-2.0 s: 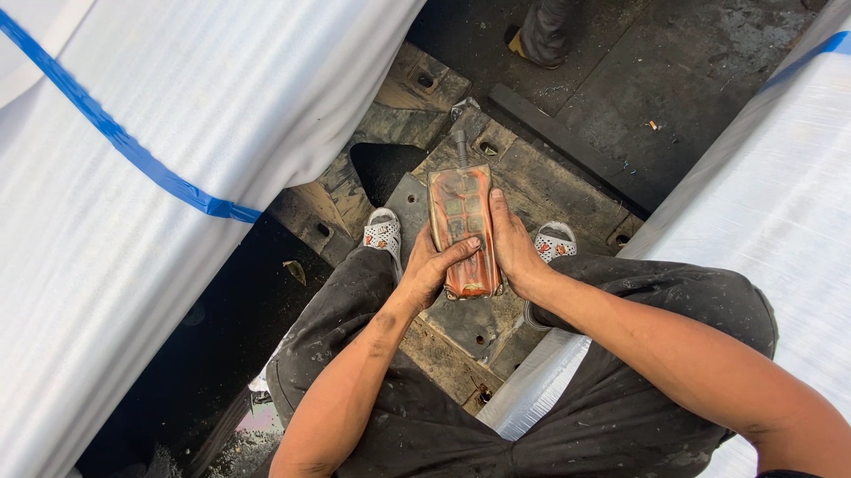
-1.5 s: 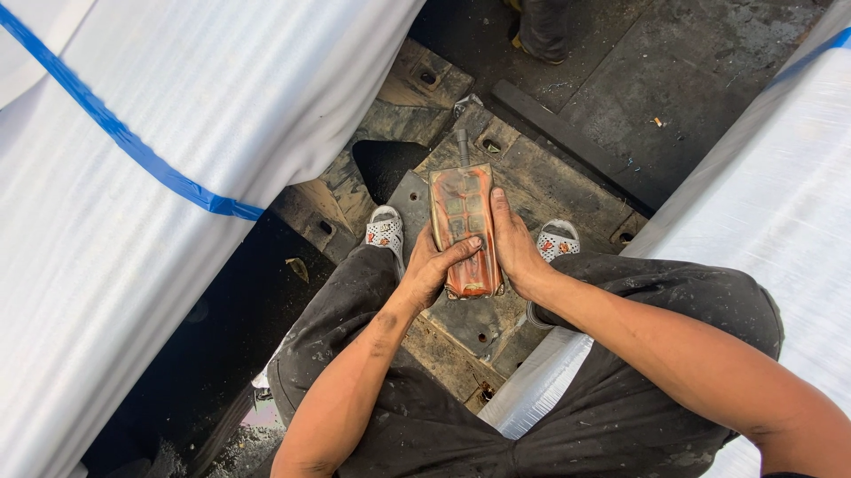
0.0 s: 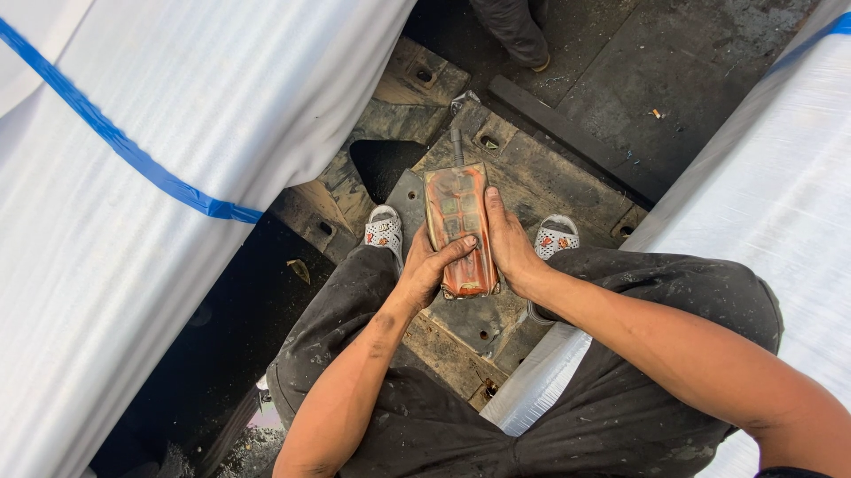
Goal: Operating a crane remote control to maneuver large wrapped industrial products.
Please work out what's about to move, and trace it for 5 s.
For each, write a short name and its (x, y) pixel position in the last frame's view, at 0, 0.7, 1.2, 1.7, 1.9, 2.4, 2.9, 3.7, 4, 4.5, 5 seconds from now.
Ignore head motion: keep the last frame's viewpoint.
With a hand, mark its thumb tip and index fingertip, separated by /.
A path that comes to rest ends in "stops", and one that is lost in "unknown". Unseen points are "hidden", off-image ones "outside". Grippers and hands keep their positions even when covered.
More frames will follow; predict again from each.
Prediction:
right hand: (494, 190)/(463, 209) (497, 189)/(465, 212) (496, 190)/(465, 211) (495, 189)/(466, 210) (495, 188)/(467, 208) (498, 187)/(468, 205) (497, 185)/(469, 204) (497, 184)/(470, 203) (498, 184)/(470, 203) (501, 185)/(473, 200) (497, 183)/(474, 194)

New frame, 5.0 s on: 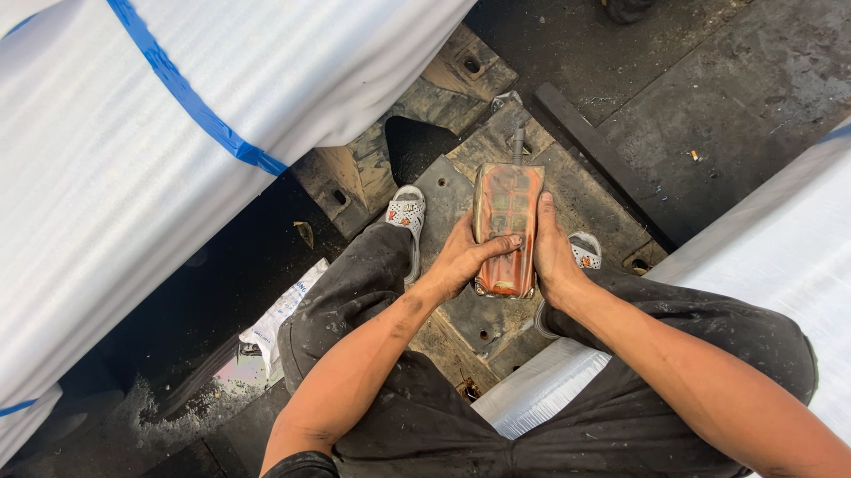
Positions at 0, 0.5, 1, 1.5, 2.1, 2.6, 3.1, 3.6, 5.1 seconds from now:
right hand: (550, 196)/(517, 202) (552, 197)/(513, 210) (550, 196)/(515, 208) (553, 196)/(517, 207) (553, 194)/(517, 205) (552, 197)/(515, 209) (551, 197)/(515, 207) (551, 199)/(513, 210) (547, 206)/(506, 219)

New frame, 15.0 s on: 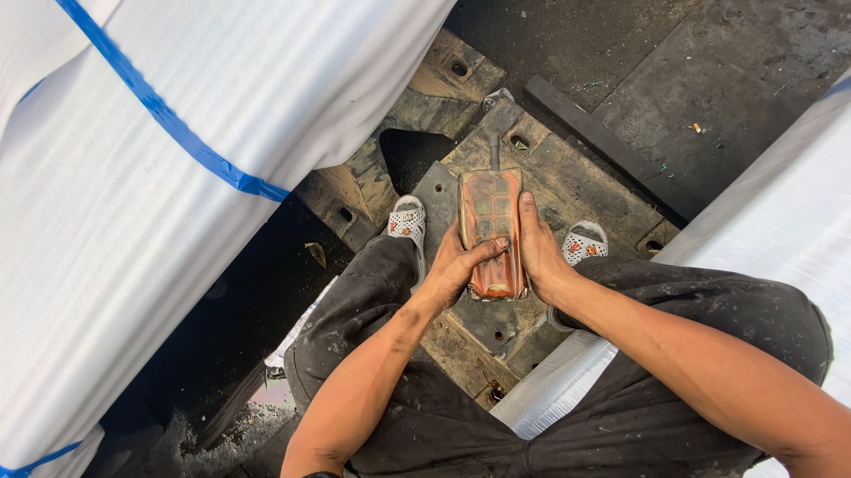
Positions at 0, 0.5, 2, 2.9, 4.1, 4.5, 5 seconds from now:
orange crane remote control in a plastic cover: (493, 234) (509, 154) (525, 140) (528, 148) stops
left hand: (502, 243)/(491, 214) (515, 172)/(504, 135) (530, 143)/(523, 126) (537, 151)/(530, 132) (538, 153)/(530, 134) stops
right hand: (529, 194)/(498, 209) (552, 106)/(514, 123) (571, 96)/(530, 123) (574, 109)/(536, 131) stops

